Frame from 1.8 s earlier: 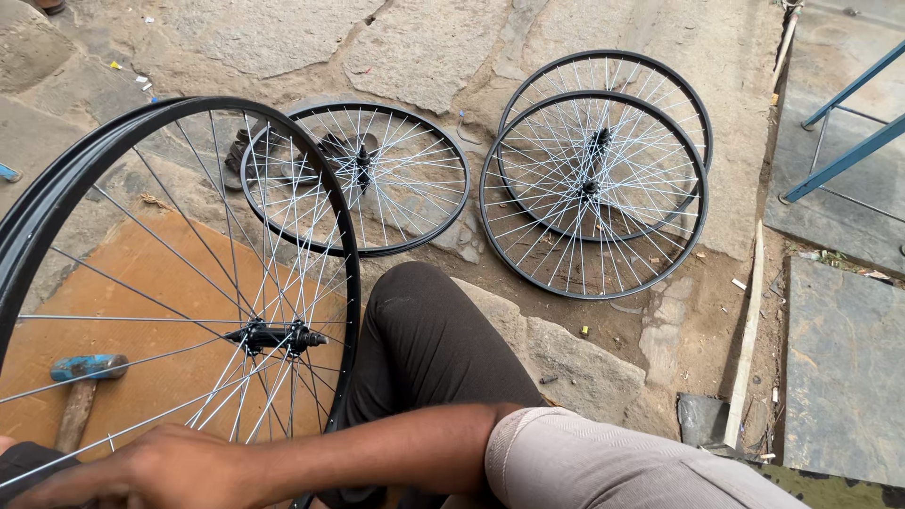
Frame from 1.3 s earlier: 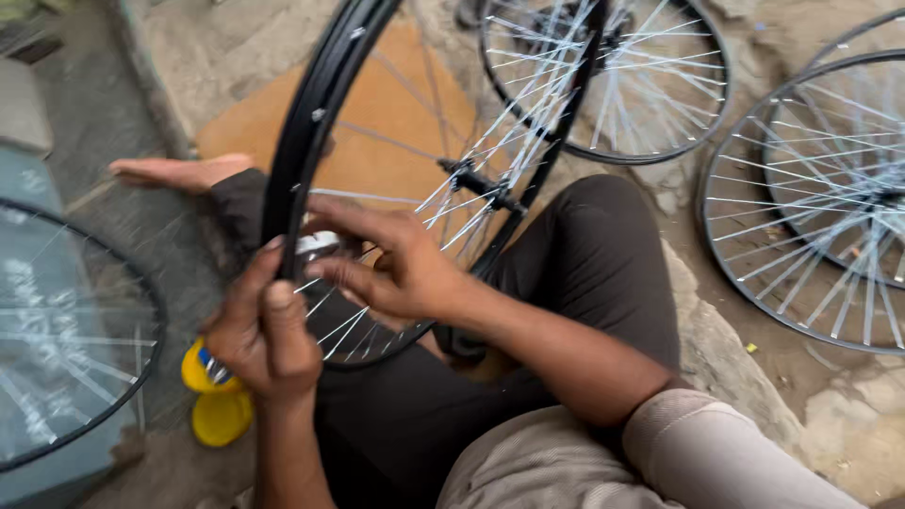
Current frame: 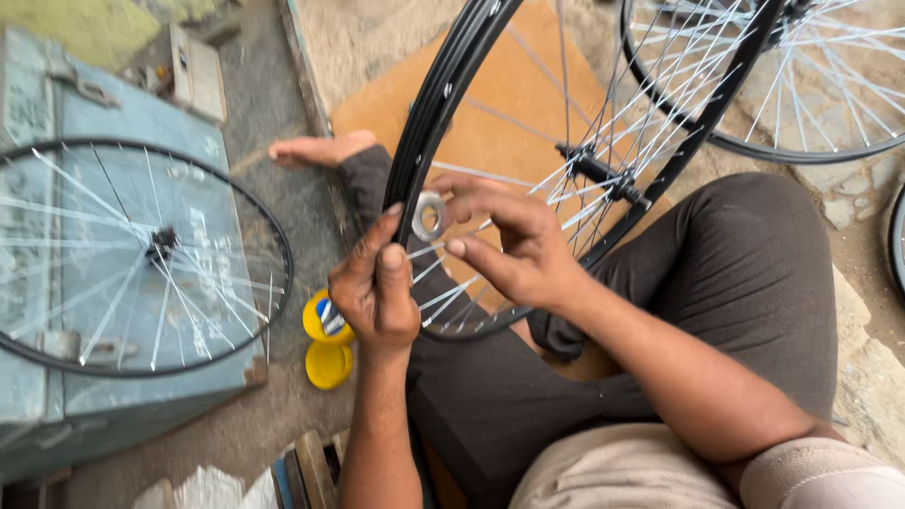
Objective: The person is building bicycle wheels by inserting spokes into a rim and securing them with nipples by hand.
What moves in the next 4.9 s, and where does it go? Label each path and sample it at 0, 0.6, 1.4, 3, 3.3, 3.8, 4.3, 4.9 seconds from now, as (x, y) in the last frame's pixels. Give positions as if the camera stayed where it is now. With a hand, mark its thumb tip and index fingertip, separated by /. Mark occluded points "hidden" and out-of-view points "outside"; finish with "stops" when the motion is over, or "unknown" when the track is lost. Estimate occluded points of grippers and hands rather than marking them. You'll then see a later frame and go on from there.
black bicycle wheel with silver spokes: (580, 163) (580, 163) (560, 158) (557, 164) (560, 179) (558, 230) (557, 270) (600, 191)
round silver spoke wrench: (428, 216) (423, 214) (402, 211) (462, 215) (521, 211) hidden hidden hidden
small silver spoke nipple: hidden hidden hidden (345, 234) (296, 218) hidden hidden hidden
left hand: (394, 240)/(396, 204) (390, 244)/(391, 207) (364, 262)/(365, 222) (342, 229)/(348, 231) (292, 221)/(301, 218) (328, 371)/(330, 372) (361, 285)/(363, 281) (377, 300)/(377, 300)
right hand: (427, 221)/(428, 177) (421, 240)/(411, 182) (408, 247)/(405, 188) (465, 213)/(463, 203) (527, 208)/(522, 202) unknown

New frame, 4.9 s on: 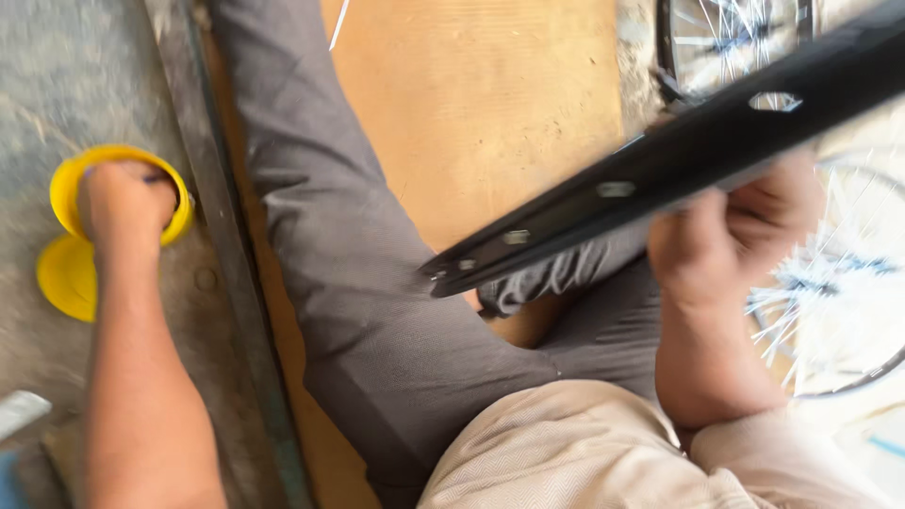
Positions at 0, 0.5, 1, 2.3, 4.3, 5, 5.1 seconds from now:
black bicycle wheel with silver spokes: (693, 156) (739, 135) (797, 128) (592, 172) hidden (673, 136) (668, 139)
left hand: (155, 177)/(154, 178) (183, 170)/(173, 167) (181, 179)/(174, 173) (178, 172)/(177, 167) (167, 160)/(167, 153) (188, 163)/(188, 152) (188, 155)/(185, 150)
right hand: (702, 161)/(707, 163) (669, 193)/(671, 178) (653, 227)/(660, 195) (648, 168)/(632, 153) unknown

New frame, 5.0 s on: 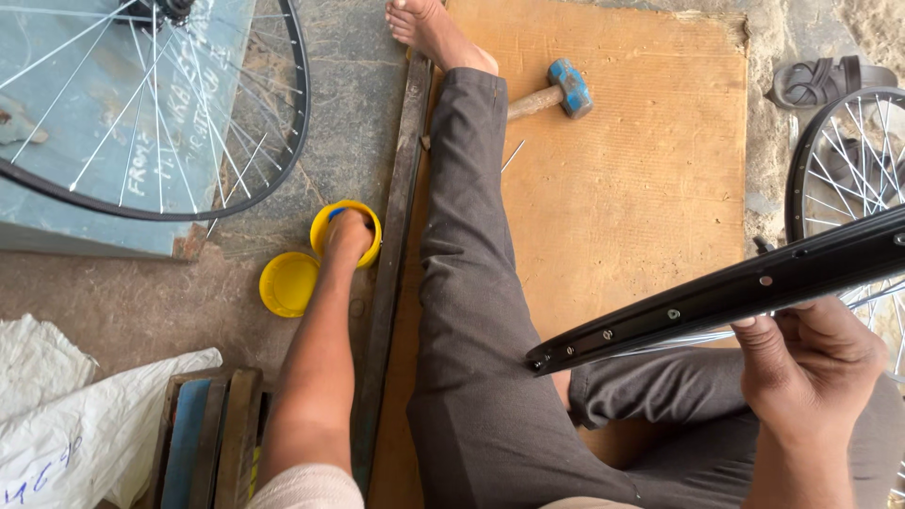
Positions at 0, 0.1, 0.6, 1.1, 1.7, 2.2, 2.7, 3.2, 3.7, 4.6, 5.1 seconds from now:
black bicycle wheel with silver spokes: (756, 290) (752, 290) (705, 294) (707, 282) (804, 297) (842, 306) (852, 309) (848, 309) (860, 313) (862, 314) (865, 318)
round silver spoke wrench: hidden hidden hidden (753, 287) (724, 315) (699, 308) (698, 312) (692, 316) (701, 317) stops
small silver spoke nipple: hidden hidden hidden hidden (635, 442) hidden hidden hidden hidden (640, 341) (598, 328)
left hand: (369, 231)/(371, 224) (371, 226)/(370, 222) (362, 215)/(363, 217) (348, 212)/(348, 212) (606, 434)/(618, 436) (669, 348)/(687, 336) (648, 344)/(661, 330) (647, 345)/(659, 337) (648, 349)/(664, 336) (622, 358)/(640, 311) (611, 352)/(603, 316)
right hand: (738, 308)/(753, 283) (733, 308)/(749, 285) (749, 301)/(755, 286) (746, 293)/(764, 285) (712, 314)/(719, 303) (684, 310)/(706, 302) (681, 319)/(703, 308) (679, 320)/(697, 311) (682, 323)/(704, 314) stops

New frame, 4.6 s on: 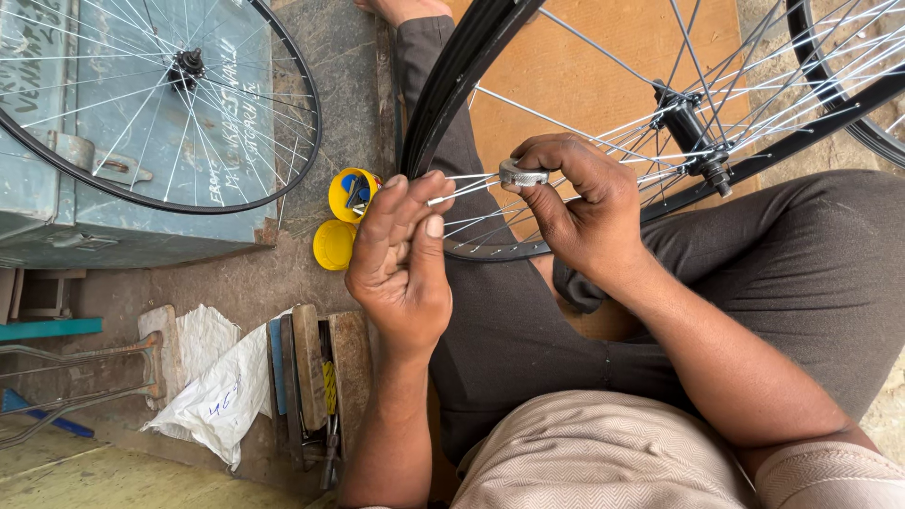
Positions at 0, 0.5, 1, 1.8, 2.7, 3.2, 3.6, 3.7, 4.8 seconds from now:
black bicycle wheel with silver spokes: (667, 127) (670, 130) (675, 133) (675, 135) (681, 157) (682, 167) (693, 166) (691, 168) (700, 222)
round silver spoke wrench: (523, 175) (522, 176) (522, 181) (526, 185) (557, 223) hidden hidden hidden hidden
small silver spoke nipple: (433, 201) (434, 202) (432, 210) (451, 212) hidden hidden (522, 238) (520, 237) hidden
left hand: (436, 217)/(406, 178) (450, 217)/(439, 192) (451, 215)/(450, 195) (439, 223)/(432, 199) (505, 255)/(497, 225) (523, 252)/(492, 249) (532, 255)/(499, 249) (527, 259)/(499, 241) (521, 241)/(515, 227)
right hand: (507, 182)/(521, 171) (508, 183)/(521, 170) (509, 187)/(524, 175) (516, 194)/(530, 180) (529, 232)/(540, 210) (530, 225)/(538, 215) (534, 229)/(543, 213) (536, 228)/(545, 212) (601, 225)/(611, 215)

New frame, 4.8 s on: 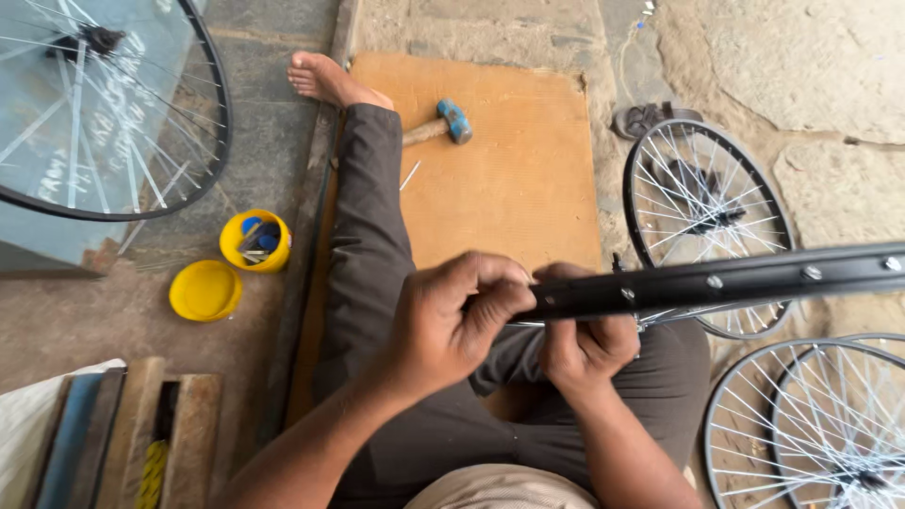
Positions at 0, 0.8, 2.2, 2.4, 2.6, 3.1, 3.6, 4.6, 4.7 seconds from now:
black bicycle wheel with silver spokes: (636, 293) (636, 300) (625, 257) (621, 257) (625, 257) (630, 252) (614, 237) (567, 215) (574, 216)
left hand: (525, 288)/(515, 277) (534, 323)/(572, 302) (435, 216)/(435, 195) (430, 211)/(432, 198) (450, 210)/(454, 201) (445, 226)/(453, 222) (421, 220)/(410, 171) (395, 208)/(370, 159) (397, 210)/(372, 160)
right hand: (548, 293)/(554, 287) (541, 307)/(550, 313) (496, 234)/(515, 228) (495, 236)/(515, 227) (496, 236)/(515, 228) (500, 236)/(516, 226) (494, 231)/(519, 173) (484, 193)/(480, 172) (500, 198)/(495, 177)

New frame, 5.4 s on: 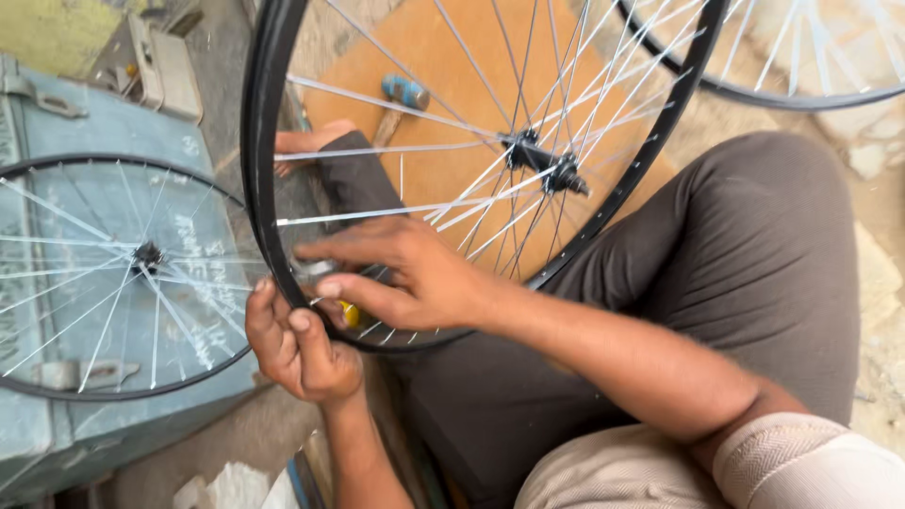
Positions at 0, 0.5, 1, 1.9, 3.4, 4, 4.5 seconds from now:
black bicycle wheel with silver spokes: (509, 148) (508, 172) (501, 153) (509, 182) (504, 174) (513, 190) (526, 152)
round silver spoke wrench: (317, 271) (316, 261) (321, 251) (329, 265) (347, 247) (331, 163) (428, 206)
left hand: (293, 313)/(260, 276) (301, 307)/(275, 271) (303, 307)/(273, 272) (320, 307)/(297, 272) (314, 305)/(289, 270) (310, 344)/(262, 310) (388, 253)/(339, 177)
right hand: (327, 286)/(308, 255) (323, 284)/(302, 229) (338, 263)/(307, 205) (346, 289)/(336, 266) (356, 273)/(351, 248) (343, 127)/(331, 148) (457, 143)/(429, 179)

